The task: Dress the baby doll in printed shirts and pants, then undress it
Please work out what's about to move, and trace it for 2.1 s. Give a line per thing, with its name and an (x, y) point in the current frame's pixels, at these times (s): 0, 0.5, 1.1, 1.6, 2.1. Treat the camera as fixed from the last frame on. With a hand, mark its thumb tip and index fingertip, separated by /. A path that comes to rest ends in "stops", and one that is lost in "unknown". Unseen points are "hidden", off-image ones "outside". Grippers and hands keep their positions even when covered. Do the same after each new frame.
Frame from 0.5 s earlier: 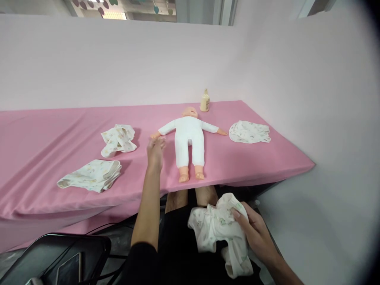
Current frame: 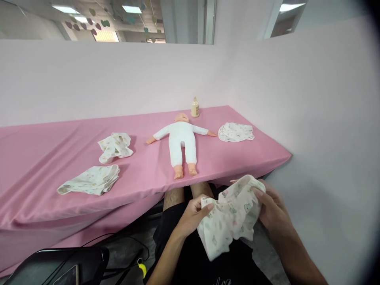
green-printed baby pants: (230, 214) (230, 208) (248, 214) (236, 218) (227, 234)
left hand: (213, 203)/(214, 203) (222, 200)/(223, 194) (238, 222)/(231, 196) (240, 230)/(238, 218) (227, 216)/(224, 208)
right hand: (254, 189)/(247, 194) (237, 215)/(231, 200) (265, 190)/(257, 180) (247, 181)/(243, 178) (229, 231)/(221, 215)

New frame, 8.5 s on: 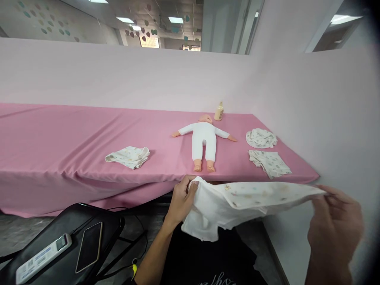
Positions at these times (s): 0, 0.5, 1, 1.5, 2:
white baby shirt with yellow print: (237, 204) (219, 220) (224, 208) (219, 220) (220, 220)
left hand: (197, 183)/(200, 185) (212, 212)/(212, 207) (178, 197)/(186, 191) (168, 203)/(179, 196) (179, 207)/(176, 212)

